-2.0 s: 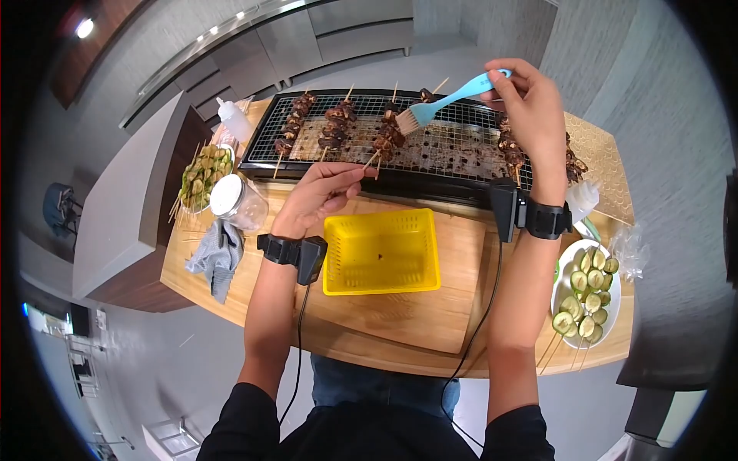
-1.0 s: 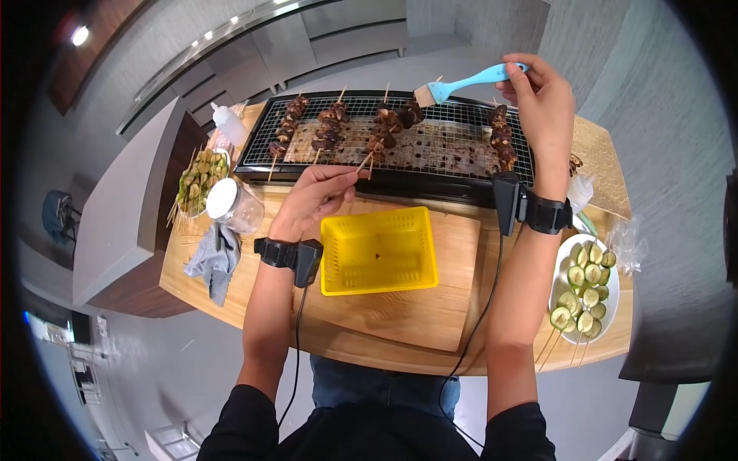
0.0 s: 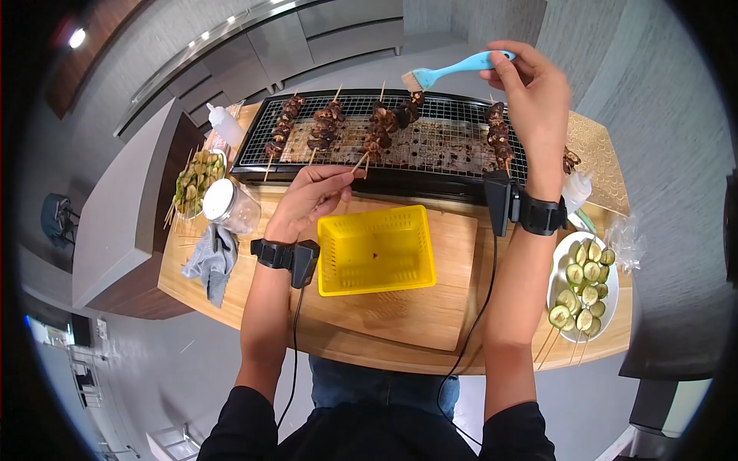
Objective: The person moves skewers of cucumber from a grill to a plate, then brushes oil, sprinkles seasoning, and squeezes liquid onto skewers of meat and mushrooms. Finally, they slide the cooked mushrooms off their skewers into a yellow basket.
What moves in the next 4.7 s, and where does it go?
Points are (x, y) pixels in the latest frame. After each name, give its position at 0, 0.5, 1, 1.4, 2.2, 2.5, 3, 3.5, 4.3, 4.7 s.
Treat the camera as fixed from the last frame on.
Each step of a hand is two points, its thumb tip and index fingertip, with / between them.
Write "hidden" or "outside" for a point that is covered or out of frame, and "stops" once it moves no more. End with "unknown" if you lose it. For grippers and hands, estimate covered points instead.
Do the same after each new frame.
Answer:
light blue basting brush: (454, 68) (461, 76) (451, 75) (467, 78) (461, 85) (422, 92) (448, 93) (429, 177) (419, 229) (418, 230)
grilled mushroom skewer: (394, 121) (393, 121) (392, 121) (394, 117) (391, 122) (389, 130) (390, 126) (384, 108) (433, 128) (440, 130)
right hand: (499, 54)/(492, 46) (501, 61)/(496, 53) (493, 59)/(489, 55) (510, 61)/(507, 57) (502, 64)/(498, 59) (470, 64)/(464, 60) (494, 67)/(487, 60) (448, 138)/(447, 141) (455, 209)/(459, 207) (457, 212)/(460, 205)

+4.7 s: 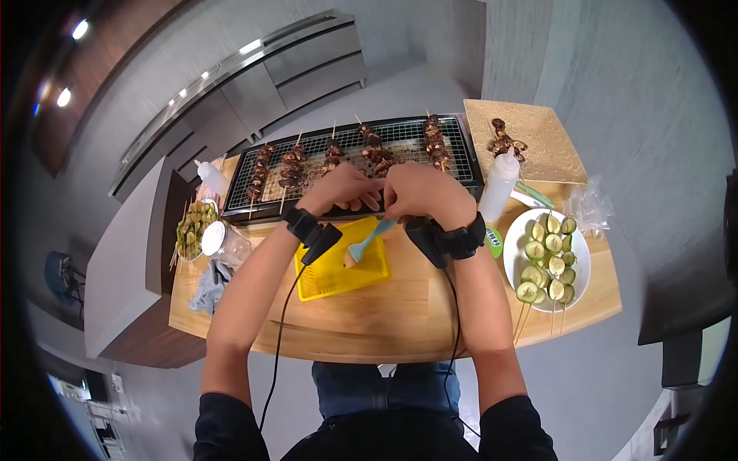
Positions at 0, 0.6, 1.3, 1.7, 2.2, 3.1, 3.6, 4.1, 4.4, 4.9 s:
grilled mushroom skewer: (375, 151) (381, 147) (398, 150) (390, 146) (371, 151) (368, 152) (367, 150) (391, 150) (368, 153) (368, 152)
left hand: (383, 182)/(373, 199) (395, 194)/(389, 205) (400, 188)/(400, 198) (386, 185)/(391, 191) (369, 185)/(375, 194) (372, 190)/(379, 200) (371, 187)/(378, 195) (383, 187)/(394, 194) (376, 194)/(382, 203) (371, 192)/(373, 205)
right hand: (393, 213)/(397, 207) (425, 174)/(433, 181) (438, 174)/(453, 184) (440, 181)/(449, 182) (436, 182)/(444, 185) stops

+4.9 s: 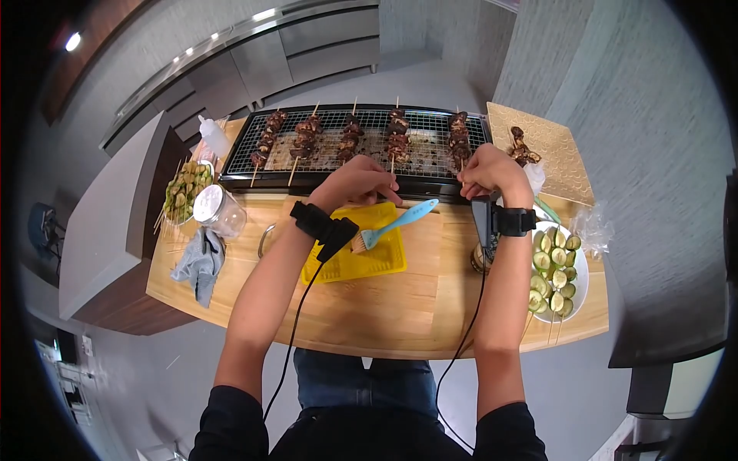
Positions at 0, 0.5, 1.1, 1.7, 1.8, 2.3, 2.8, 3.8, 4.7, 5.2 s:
light blue basting brush: (394, 225) (394, 225) (394, 225) (387, 222) (383, 221) (374, 257) (374, 257) (473, 94) (459, 106) (451, 99)
grilled mushroom skewer: (459, 138) (409, 99) (372, 103) (387, 116) (391, 116) (392, 117) (384, 111) (401, 121) stops
left hand: (394, 177)/(392, 190) (392, 148)/(394, 163) (375, 144)/(385, 155) (355, 146)/(360, 158) (356, 146)/(361, 157) (355, 142)/(360, 155) (349, 138)/(355, 151) (357, 146)/(361, 160) stops
right hand: (461, 178)/(467, 184) (414, 149)/(417, 155) (377, 154)/(383, 167) (400, 201)/(411, 192) (397, 202)/(406, 192) (399, 224)/(418, 206) (394, 249)/(408, 217) (506, 101)/(502, 102) (491, 103)/(489, 101) (485, 101)/(482, 99)

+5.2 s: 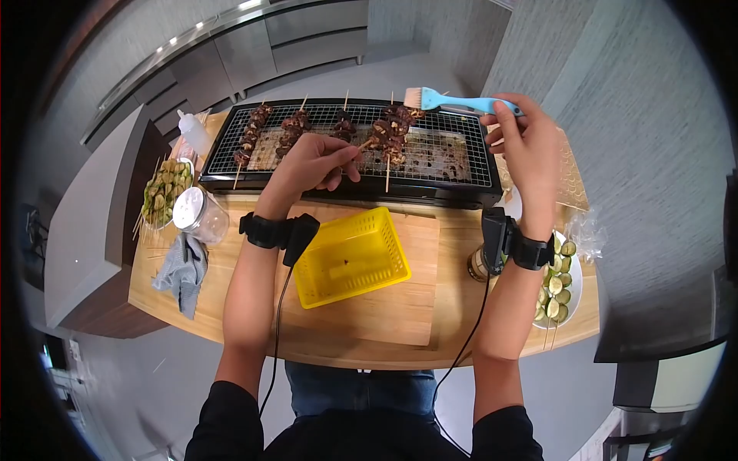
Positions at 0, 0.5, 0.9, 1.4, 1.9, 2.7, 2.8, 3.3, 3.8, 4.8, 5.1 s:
light blue basting brush: (461, 101) (458, 111) (442, 115) (431, 109) (436, 112) (441, 110) (432, 111) (446, 108) (461, 113) (471, 96) (469, 104)
right hand: (498, 106)/(493, 103) (494, 112)/(489, 111) (479, 111)/(475, 110) (472, 107)/(467, 105) (477, 111)/(473, 111) (482, 106)/(478, 108) (474, 105)/(469, 107) (485, 107)/(480, 108) (497, 108)/(493, 111) (505, 100)/(504, 100) (502, 104)/(500, 103)

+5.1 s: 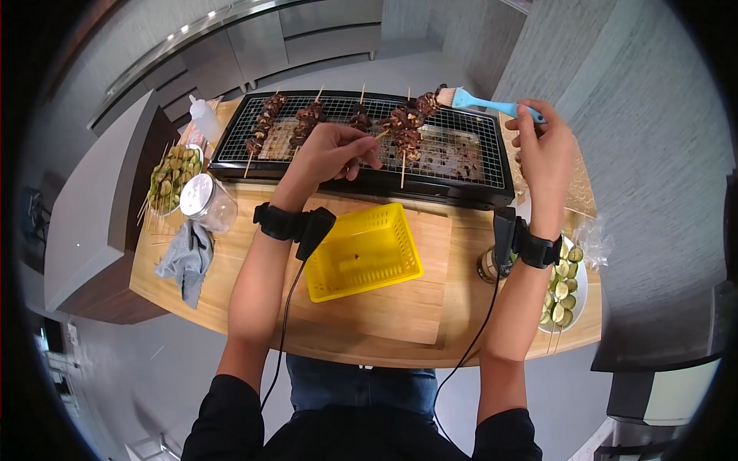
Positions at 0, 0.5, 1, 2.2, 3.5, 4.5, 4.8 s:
light blue basting brush: (490, 105) (487, 95) (482, 92) (460, 101) (442, 107) (465, 97) (464, 105)
right hand: (522, 107)/(519, 106) (522, 104)/(518, 100) (520, 102)/(514, 100) (503, 104)/(496, 101) (485, 107)/(478, 104) (506, 103)/(499, 102) (502, 105)/(497, 103)

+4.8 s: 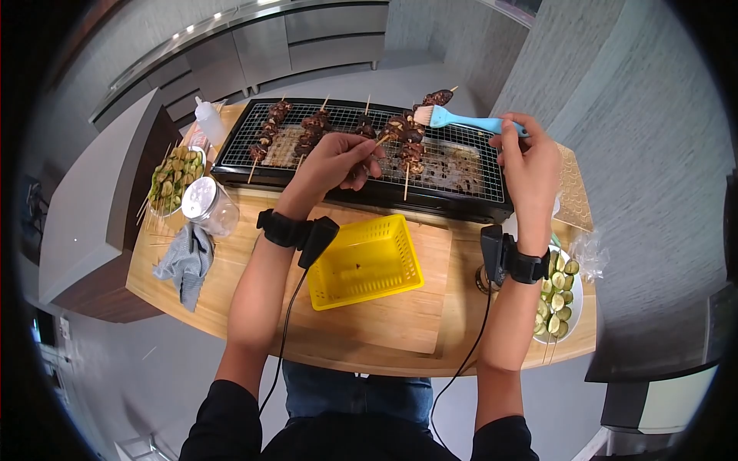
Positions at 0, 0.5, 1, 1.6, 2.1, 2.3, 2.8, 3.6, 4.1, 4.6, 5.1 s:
light blue basting brush: (469, 121) (477, 115) (484, 114) (497, 117) (534, 106) (544, 104) (560, 108) (548, 114) (541, 118) (465, 132) (459, 132)
grilled mushroom skewer: (420, 116) (422, 119) (418, 123) (419, 122) (441, 124) (461, 141) (498, 158) (479, 153) (474, 160) stops
right hand: (506, 123)/(501, 120) (517, 121)/(511, 120) (521, 121)/(515, 119) (531, 125)/(526, 124) (567, 124)/(560, 122) (579, 126)/(570, 121) (592, 133)/(582, 126) unknown

